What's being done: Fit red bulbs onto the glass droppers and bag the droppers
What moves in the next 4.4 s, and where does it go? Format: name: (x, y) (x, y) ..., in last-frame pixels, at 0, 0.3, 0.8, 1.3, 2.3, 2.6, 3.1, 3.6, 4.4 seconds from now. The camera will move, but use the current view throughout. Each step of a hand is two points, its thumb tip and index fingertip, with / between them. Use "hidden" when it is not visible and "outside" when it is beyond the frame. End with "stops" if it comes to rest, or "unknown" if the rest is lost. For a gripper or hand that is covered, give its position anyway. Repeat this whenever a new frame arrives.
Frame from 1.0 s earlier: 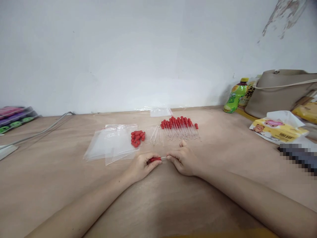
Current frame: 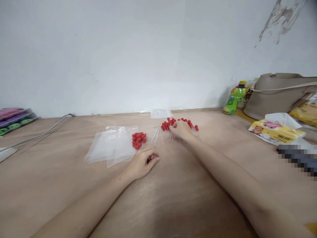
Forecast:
red rubber bulb: hidden hidden (135, 145) (145, 145) (156, 155) (157, 159) (157, 160) (156, 158) (182, 122)
glass dropper tube: hidden hidden hidden (170, 147) (166, 155) (166, 159) (167, 159) (166, 158) (185, 131)
left hand: (158, 158)/(158, 159) (158, 158)/(159, 159) (141, 145)/(136, 146) (143, 150)/(146, 145) (158, 156)/(160, 159) (159, 160)/(162, 163) (161, 163)/(162, 163) (161, 161)/(163, 159) (161, 166)/(153, 169)
right hand: (173, 127)/(174, 132) (169, 129)/(171, 133) (165, 138)/(166, 141) (174, 150)/(174, 151) (171, 157)/(167, 158) (171, 158)/(168, 159) (172, 158)/(170, 161) (169, 158)/(170, 164) (179, 123)/(183, 129)

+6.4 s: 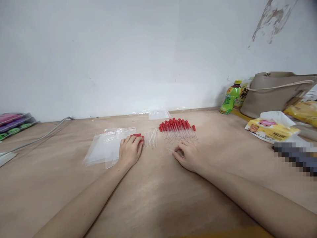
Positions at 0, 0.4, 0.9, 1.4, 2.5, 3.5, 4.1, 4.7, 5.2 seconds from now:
red rubber bulb: (140, 138) (139, 139) (157, 162) (155, 155) (156, 160) (156, 159) (180, 122) hidden hidden
glass dropper tube: (172, 151) (172, 151) (174, 147) (166, 154) (166, 158) (165, 158) (183, 131) hidden hidden
left hand: (141, 142)/(142, 141) (140, 141)/(139, 140) (156, 165)/(159, 157) (157, 155)/(158, 156) (159, 162)/(161, 162) (159, 161)/(160, 156) (156, 160)/(157, 159) (156, 160)/(157, 160) (137, 142)/(138, 140)
right hand: (175, 152)/(177, 153) (175, 152)/(178, 154) (177, 148)/(176, 149) (173, 157)/(171, 156) (172, 158)/(170, 161) (169, 160)/(171, 164) (180, 125)/(182, 130) (154, 136)/(159, 137) (155, 135)/(157, 136)

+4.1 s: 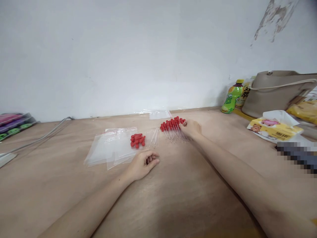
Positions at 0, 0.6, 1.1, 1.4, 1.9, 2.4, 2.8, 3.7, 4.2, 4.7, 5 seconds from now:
red rubber bulb: hidden hidden (136, 141) (138, 142) (138, 142) (155, 155) (155, 152) (155, 154) (158, 158) (157, 155) (159, 155)
glass dropper tube: hidden hidden (155, 136) (165, 135) (174, 145) (172, 145) (169, 149) (167, 152) stops
left hand: (158, 160)/(159, 158) (158, 160)/(159, 160) (139, 142)/(140, 140) (140, 143)/(141, 140) (139, 141)/(140, 141) (156, 158)/(155, 156) (155, 153)/(158, 149) (158, 155)/(159, 154) (159, 159)/(162, 159) (159, 157)/(161, 151) (158, 159)/(162, 153)
right hand: (181, 124)/(183, 129) (156, 135)/(160, 136) (157, 135)/(159, 136) (170, 140)/(171, 143) (178, 147)/(179, 148) (178, 149)/(174, 149) (175, 152)/(170, 151) (174, 154)/(169, 154) stops

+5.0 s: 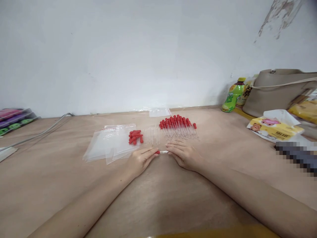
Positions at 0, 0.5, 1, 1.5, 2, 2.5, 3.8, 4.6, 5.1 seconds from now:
red rubber bulb: (157, 152) (158, 155) (159, 155) (168, 124) (167, 121) hidden hidden hidden hidden
glass dropper tube: (165, 152) (165, 154) (165, 154) (174, 131) hidden hidden hidden hidden hidden
red rubber bulb: hidden hidden hidden hidden hidden (135, 141) (154, 153) (157, 156) (157, 155)
glass dropper tube: hidden hidden hidden hidden hidden (158, 137) (168, 147) (165, 155) (166, 154)
left hand: (156, 156)/(160, 150) (159, 158)/(162, 154) (159, 157)/(163, 154) (156, 156)/(156, 141) (157, 157)/(156, 143) (142, 144)/(139, 142) (156, 152)/(157, 153) (158, 158)/(161, 157) (159, 158)/(161, 155)
right hand: (171, 153)/(165, 151) (170, 155)/(164, 154) (167, 156)/(163, 156) (174, 132)/(176, 138) (165, 125)/(169, 128) (159, 134)/(163, 137) (174, 149)/(170, 149) (172, 153)/(166, 154) (171, 154)/(168, 156)

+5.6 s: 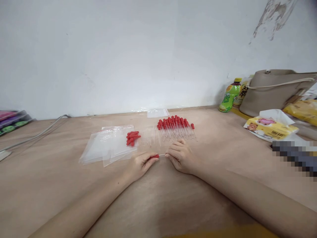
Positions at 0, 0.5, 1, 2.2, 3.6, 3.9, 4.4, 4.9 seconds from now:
red rubber bulb: (155, 157) (153, 156) (190, 122) hidden hidden hidden hidden hidden
glass dropper tube: (164, 155) (163, 156) (192, 131) hidden hidden hidden hidden hidden
red rubber bulb: hidden hidden hidden (132, 143) (151, 153) (154, 150) (157, 156) (153, 153)
glass dropper tube: hidden hidden hidden (166, 148) (169, 148) (166, 150) (164, 155) (164, 152)
left hand: (157, 159)/(159, 157) (156, 158)/(158, 154) (154, 156)/(156, 157) (138, 143)/(137, 144) (155, 155)/(154, 152) (155, 153)/(159, 150) (158, 157)/(161, 159) (157, 157)/(158, 151)
right hand: (167, 155)/(168, 158) (165, 156)/(167, 158) (188, 124)/(188, 127) (172, 149)/(174, 153) (173, 149)/(170, 148) (171, 153)/(167, 151) (169, 156)/(164, 155) (171, 153)/(167, 152)

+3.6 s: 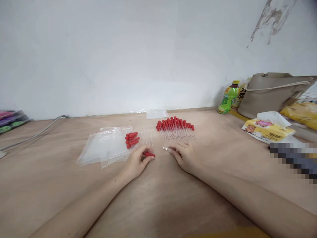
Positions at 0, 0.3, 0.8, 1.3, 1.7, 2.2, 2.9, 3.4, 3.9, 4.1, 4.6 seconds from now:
red rubber bulb: (150, 154) (153, 152) (156, 157) (152, 154) (152, 157) (152, 160) (162, 148) (157, 125) (153, 128) stops
glass dropper tube: (168, 149) (165, 152) (163, 157) (163, 153) (163, 156) (164, 159) (173, 149) (160, 135) (156, 136) stops
left hand: (154, 156)/(153, 153) (154, 154)/(158, 152) (156, 158)/(159, 160) (156, 158)/(157, 152) (156, 159)/(157, 158) (157, 162)/(159, 161) (153, 159)/(157, 153) (156, 163)/(161, 155) (151, 156)/(154, 153) (136, 145)/(136, 144) (136, 145)/(135, 145)
right hand: (172, 151)/(169, 150) (170, 154)/(165, 152) (168, 157)/(162, 156) (169, 154)/(166, 153) (170, 155)/(168, 157) (169, 158)/(169, 162) (180, 149)/(177, 150) (161, 131)/(163, 137) (155, 133)/(158, 136) (153, 137)/(155, 138) (155, 135)/(158, 138)

